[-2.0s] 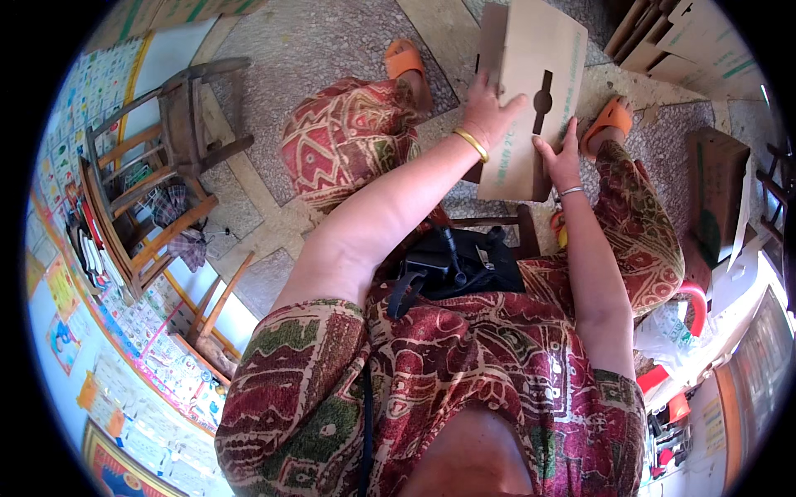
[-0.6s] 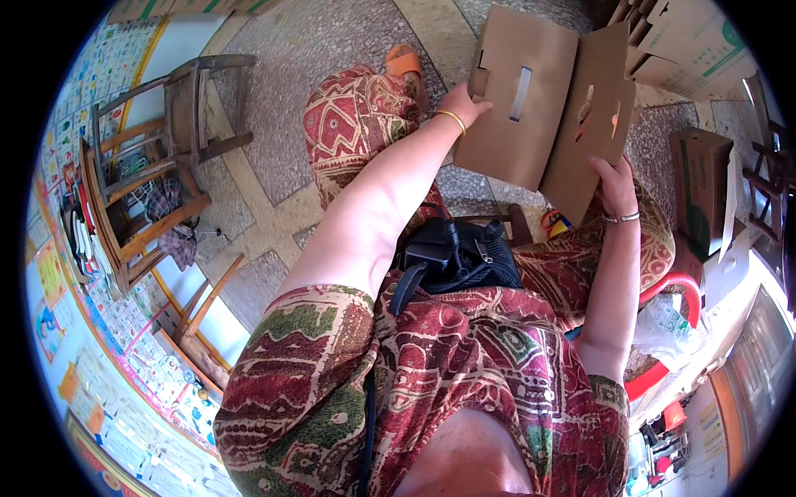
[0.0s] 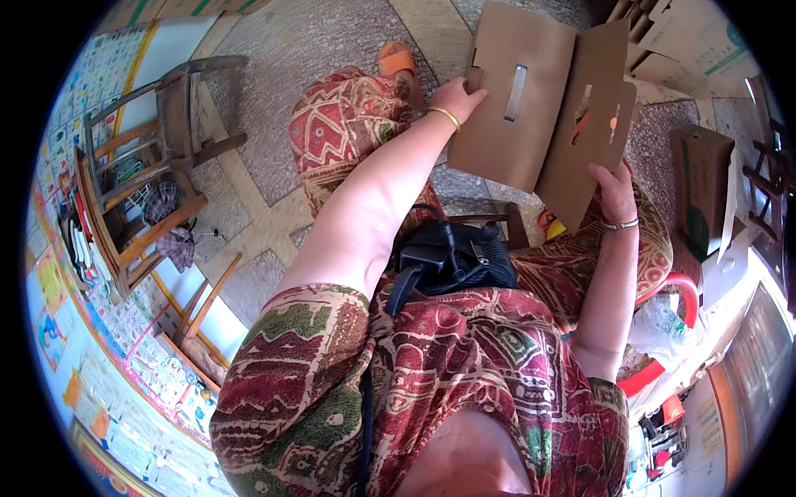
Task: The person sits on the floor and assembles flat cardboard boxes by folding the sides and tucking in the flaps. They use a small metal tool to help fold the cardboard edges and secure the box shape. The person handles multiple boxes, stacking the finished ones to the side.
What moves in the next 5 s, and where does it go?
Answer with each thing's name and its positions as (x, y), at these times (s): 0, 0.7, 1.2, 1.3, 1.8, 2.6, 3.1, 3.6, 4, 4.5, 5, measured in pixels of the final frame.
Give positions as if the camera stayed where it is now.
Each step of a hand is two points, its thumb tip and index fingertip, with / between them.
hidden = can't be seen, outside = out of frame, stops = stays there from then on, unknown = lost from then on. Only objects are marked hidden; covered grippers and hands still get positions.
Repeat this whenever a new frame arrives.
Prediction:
brown cardboard box with white handle: (532, 106) (528, 105) (517, 102) (518, 102) (527, 100) (538, 121) (529, 111) (549, 116) (551, 120) (548, 122) (544, 106)
left hand: (489, 98)/(465, 78) (495, 124)/(457, 73) (498, 126)/(462, 73) (502, 127)/(465, 74) (504, 115)/(483, 77) (507, 127)/(502, 116) (502, 122)/(485, 83) (493, 105)/(479, 91) (486, 94)/(477, 99) (482, 104)/(465, 104) (490, 124)/(477, 92)
right hand: (593, 164)/(586, 150) (575, 167)/(570, 150) (524, 150)/(541, 116) (517, 148)/(538, 115) (506, 143)/(535, 116) (520, 146)/(537, 135) (556, 119)/(547, 123) (616, 140)/(607, 129) (617, 150)/(607, 145) (608, 145)/(599, 138) (592, 131)/(580, 126)

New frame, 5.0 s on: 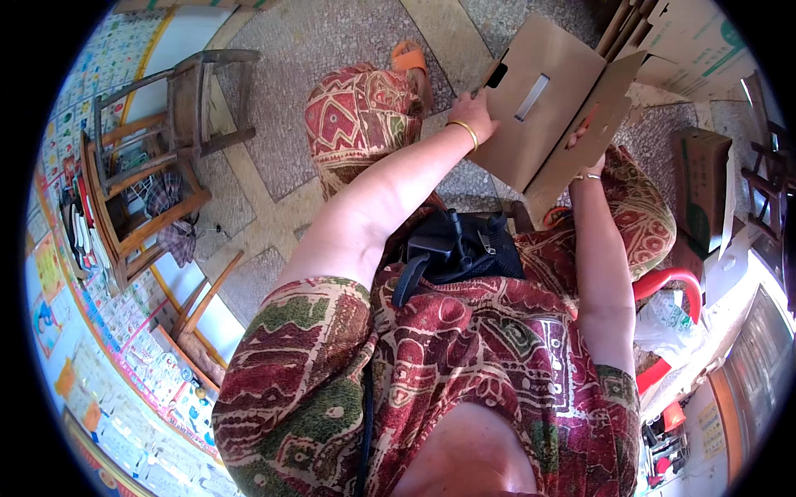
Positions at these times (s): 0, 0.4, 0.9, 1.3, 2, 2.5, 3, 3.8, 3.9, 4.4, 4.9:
brown cardboard box with white handle: (550, 109) (539, 112) (538, 101) (567, 77) (597, 71) (602, 3) outside outside (574, 8) (564, 68) (562, 92)
left hand: (496, 125)/(484, 93) (496, 113)/(483, 94) (506, 98)/(491, 84) (545, 56)/(527, 27) (569, 7)/outside outside outside (509, 49)/outside (508, 40)/(485, 7) outside (494, 5)/outside
right hand: (595, 134)/(584, 130) (595, 135)/(584, 131) (586, 137)/(576, 134) (594, 133)/(582, 125) (633, 158)/(617, 136) (665, 88)/(658, 77) (676, 67)/(696, 48) (659, 98)/(642, 66) (663, 108)/(648, 73) (662, 67)/(680, 52) (668, 73)/(685, 58)

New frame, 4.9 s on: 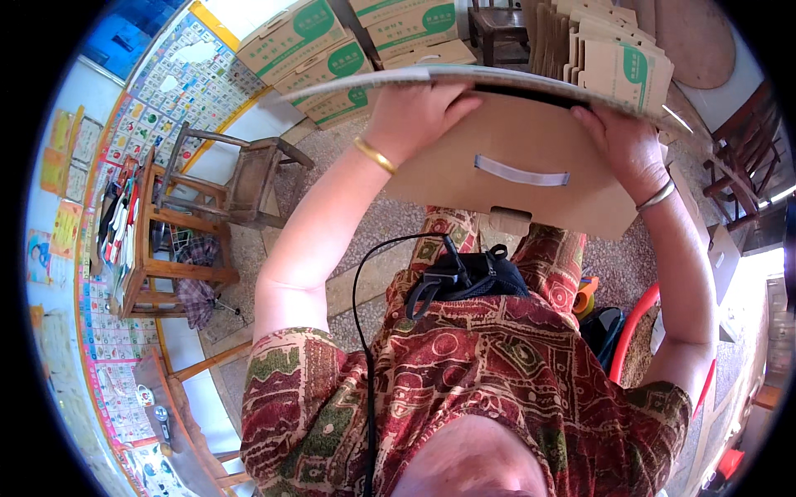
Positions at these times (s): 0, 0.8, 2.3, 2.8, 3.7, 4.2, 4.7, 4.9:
brown cardboard box with white handle: (516, 149) (525, 154) (518, 171) (499, 182) (500, 179) (506, 180) (504, 193) (504, 197)
left hand: (469, 101)/(453, 89) (418, 68)/(426, 56) (405, 99)/(407, 96) (401, 113)/(402, 110) (409, 132)/(419, 80) (506, 248)/(525, 181) (500, 272)/(532, 210) (499, 281)/(533, 220)
right hand: (573, 110)/(589, 100) (606, 107)/(615, 119) (617, 188)/(613, 165) (633, 211)/(621, 168) (568, 236)/(549, 211) (558, 180)/(548, 157) (536, 184)/(544, 173) (534, 191)/(541, 184)

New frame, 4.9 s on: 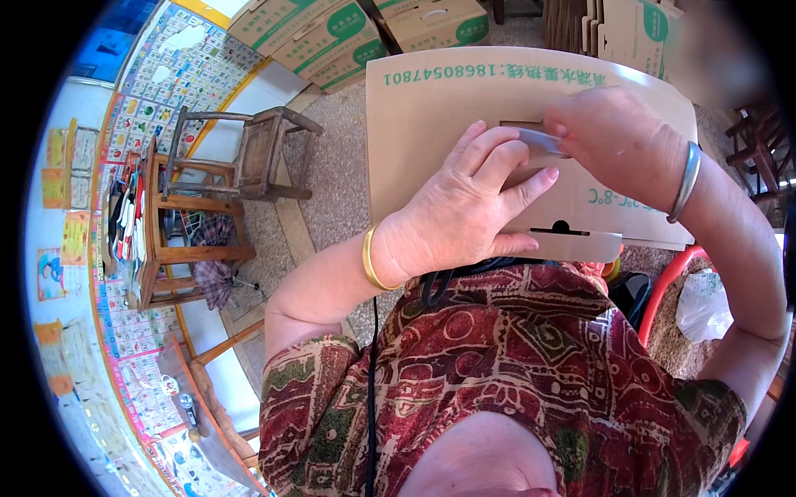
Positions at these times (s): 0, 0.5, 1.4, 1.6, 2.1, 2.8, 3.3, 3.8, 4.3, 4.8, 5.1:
brown cardboard box with white handle: (529, 152) (533, 140) (555, 82) (550, 82) (564, 84) (563, 84) (558, 84) (551, 84) (552, 80) (553, 76) (555, 73)
left hand: (524, 247)/(563, 178) (531, 238)/(564, 174) (547, 108)/(559, 56) (534, 108)/(555, 73) (533, 98)/(544, 84) (543, 87)/(550, 82) (529, 101)/(550, 91) (522, 123)/(555, 119) (566, 99)/(562, 88) (580, 97)/(568, 87) (577, 90)/(570, 84)
right hand: (563, 145)/(570, 137) (537, 90)/(567, 106) outside/(565, 7) (677, 73)/(666, 74) (584, 121)/(587, 109) (586, 102)/(585, 107) (586, 96)/(584, 100) (587, 116)/(579, 105) (589, 110)/(580, 101) (607, 133)/(605, 117) (613, 130)/(616, 105)

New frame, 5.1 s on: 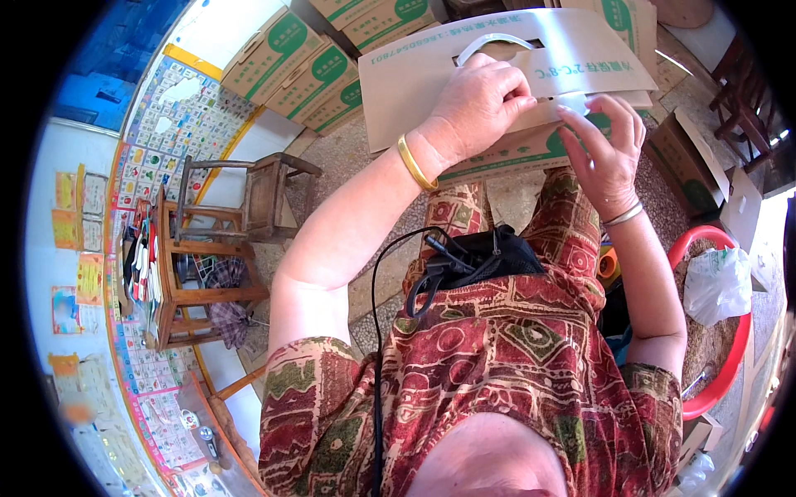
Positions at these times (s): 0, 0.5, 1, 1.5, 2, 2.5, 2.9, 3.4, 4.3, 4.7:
left hand: (531, 103)/(524, 99) (531, 100)/(518, 95) (516, 100)/(507, 94) (517, 98)/(514, 92) (509, 102)/(503, 92) (512, 97)/(505, 93) (505, 110)/(502, 99) (510, 126)/(512, 117) (494, 131)/(508, 118) (505, 130)/(510, 109)
right hand: (572, 133)/(567, 108) (561, 126)/(547, 112) (560, 128)/(547, 111) (539, 127)/(523, 112) (539, 125)/(523, 112) (541, 127)/(524, 110) (544, 131)/(542, 111) (550, 126)/(545, 111) (558, 131)/(549, 112) (553, 131)/(545, 107)

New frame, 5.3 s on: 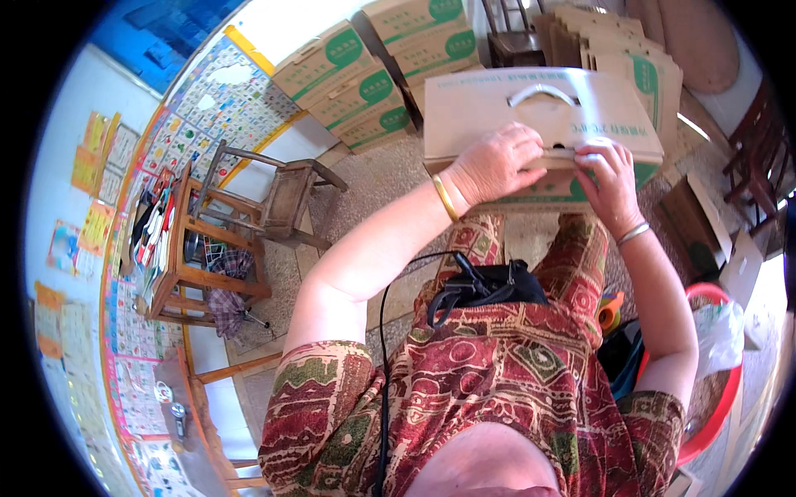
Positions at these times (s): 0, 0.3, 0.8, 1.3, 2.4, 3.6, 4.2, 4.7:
brown cardboard box with white handle: (542, 134) (543, 133) (546, 138) (545, 138) (540, 141) (532, 127) (486, 115) (482, 124)
left hand: (539, 173)/(538, 156) (544, 177)/(547, 154) (540, 173)/(535, 159) (540, 174)/(560, 155) (546, 105)/(533, 93) (530, 69)/(515, 70) (487, 62)/(474, 65) (484, 80)/(473, 63)
right hand: (580, 171)/(582, 160) (584, 174)/(586, 165) (584, 172)/(583, 159) (574, 179)/(569, 143) (595, 171)/(593, 138) (617, 167)/(615, 150) (574, 149)/(585, 134) (523, 133)/(514, 148)

